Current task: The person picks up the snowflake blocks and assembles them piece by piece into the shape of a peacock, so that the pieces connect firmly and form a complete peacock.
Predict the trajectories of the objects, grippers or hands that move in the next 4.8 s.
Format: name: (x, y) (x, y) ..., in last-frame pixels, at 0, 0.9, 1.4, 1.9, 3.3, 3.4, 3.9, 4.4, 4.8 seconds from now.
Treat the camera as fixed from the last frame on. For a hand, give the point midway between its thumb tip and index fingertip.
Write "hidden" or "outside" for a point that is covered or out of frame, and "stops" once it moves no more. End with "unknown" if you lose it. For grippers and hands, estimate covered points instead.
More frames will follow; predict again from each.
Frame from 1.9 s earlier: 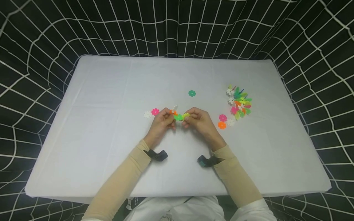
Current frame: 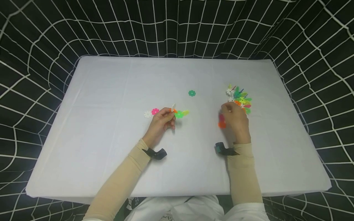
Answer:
white snowflake block: hidden (207, 120) (205, 117) (189, 114) (189, 116) (189, 118) (179, 119) (175, 122) (175, 122)
pink snowflake block: (222, 118) (199, 113) stops
right hand: (228, 105) (207, 110) (208, 117) (191, 116) (191, 120) (191, 121) (184, 125) (201, 112) (237, 97)

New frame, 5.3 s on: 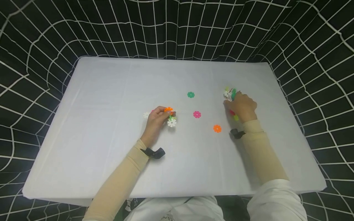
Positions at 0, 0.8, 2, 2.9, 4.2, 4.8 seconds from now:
large multicolored snowflake block assembly: (232, 98) (228, 96) (189, 101) (183, 105) (222, 93) (235, 94)
left hand: (173, 112) (173, 112) (173, 110) (175, 112) (167, 107) (167, 107)
right hand: (236, 99) (235, 100) (193, 107) (188, 112) (227, 95) (244, 96)

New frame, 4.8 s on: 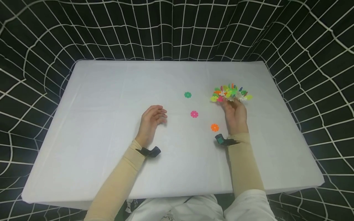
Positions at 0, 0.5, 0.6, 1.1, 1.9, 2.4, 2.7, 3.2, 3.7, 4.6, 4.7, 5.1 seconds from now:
pink snowflake block: (194, 114) (194, 114) (194, 114) (194, 114) (194, 114) (193, 113) (192, 111) (176, 105) (173, 108) (172, 115) (172, 115) (170, 113)
pink snowflake block: hidden hidden hidden hidden (152, 114) (151, 113) (155, 107) (163, 108) (165, 112) (166, 119) stops
left hand: (164, 108) (162, 108) (163, 108) (161, 107) (152, 102) (154, 114) (161, 111) (167, 110) (168, 113) (168, 119) stops
right hand: (239, 95) (240, 96) (240, 97) (249, 103) (196, 112) (197, 115) (195, 114) (179, 107) (176, 112) (176, 118) (176, 119) (175, 115)

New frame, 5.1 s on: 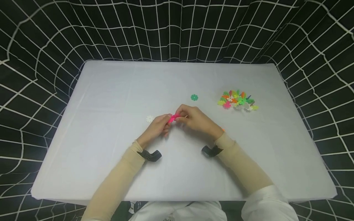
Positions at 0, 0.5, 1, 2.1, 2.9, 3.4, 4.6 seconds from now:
pink snowflake block: (176, 117) (170, 115) (169, 110) stops
pink snowflake block: (171, 120) (164, 118) (166, 116) (168, 117) (167, 114) stops
green snowflake block: (194, 98) (193, 97) (185, 108) (173, 118) (170, 120) (170, 121) (167, 120)
orange snowflake block: (221, 132) (221, 132) (221, 132) (221, 132) (220, 132) (220, 132) (178, 117)
left hand: (173, 120) (167, 117) (168, 116) (169, 121) (170, 116) (171, 116) (168, 114)
right hand: (181, 118) (198, 96) (188, 109) (177, 120) (200, 120) (222, 129) (180, 119)

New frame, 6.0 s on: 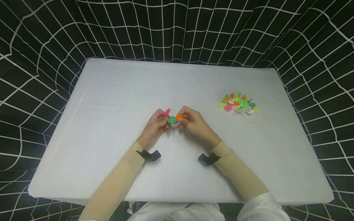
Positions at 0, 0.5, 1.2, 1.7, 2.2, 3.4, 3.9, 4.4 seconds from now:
pink snowflake block: (168, 111) (166, 107) (143, 96) (144, 96) (146, 98) (158, 103) (158, 105) (161, 104)
pink snowflake block: (166, 115) (164, 111) (143, 101) (143, 101) (145, 103) (157, 107) stops
green snowflake block: (172, 120) (169, 117) (149, 105) (150, 105) (151, 105) (161, 111) stops
orange snowflake block: (179, 117) (176, 114) (155, 102) (156, 102) (154, 100) (162, 105) (163, 106) (164, 112)
white snowflake block: (152, 118) (152, 118) (152, 118) (153, 119) (158, 112) (164, 113) (165, 113) (165, 118)
left hand: (170, 118) (169, 114) (147, 103) (148, 102) (149, 105) (159, 109) (161, 110) (162, 110)
right hand: (182, 119) (178, 117) (158, 120) (157, 120) (161, 114) (167, 113) (169, 113) (174, 115)

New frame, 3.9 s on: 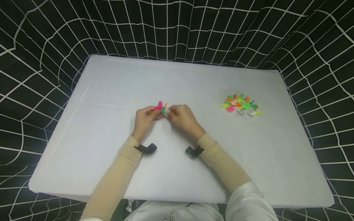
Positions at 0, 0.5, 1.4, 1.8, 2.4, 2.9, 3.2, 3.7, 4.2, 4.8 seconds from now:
large multicolored snowflake block assembly: (241, 104) (241, 104) (244, 105) (245, 105) (245, 104) (232, 88) (216, 98) (195, 116) (192, 121) (191, 123)
pink snowflake block: (160, 104) (163, 103) (165, 105) (166, 105) (165, 105) (166, 105) (169, 107) (180, 114) (180, 119) (180, 121)
pink snowflake block: (158, 108) (159, 106) (161, 108) (161, 108) (161, 108) (162, 108) (165, 110) (174, 115) (174, 118) (174, 119)
green snowflake block: (164, 110) (163, 113) (164, 114) (164, 114) (164, 114) (165, 114) (166, 116) (175, 122) hidden hidden
orange snowflake block: (166, 105) (167, 111) (169, 114) (169, 113) (169, 114) (169, 114) (171, 115) (179, 122) hidden hidden
white snowflake block: (167, 112) (167, 117) (166, 120) (166, 120) (166, 119) (167, 119) (170, 121) (176, 128) (176, 131) (175, 132)
left hand: (164, 109) (164, 110) (166, 110) (165, 111) (165, 110) (165, 111) (169, 112) (177, 118) (179, 121) (179, 122)
right hand: (171, 112) (176, 114) (247, 95) (250, 104) (248, 102) (233, 86) (217, 97) (198, 115) (195, 119) (194, 120)

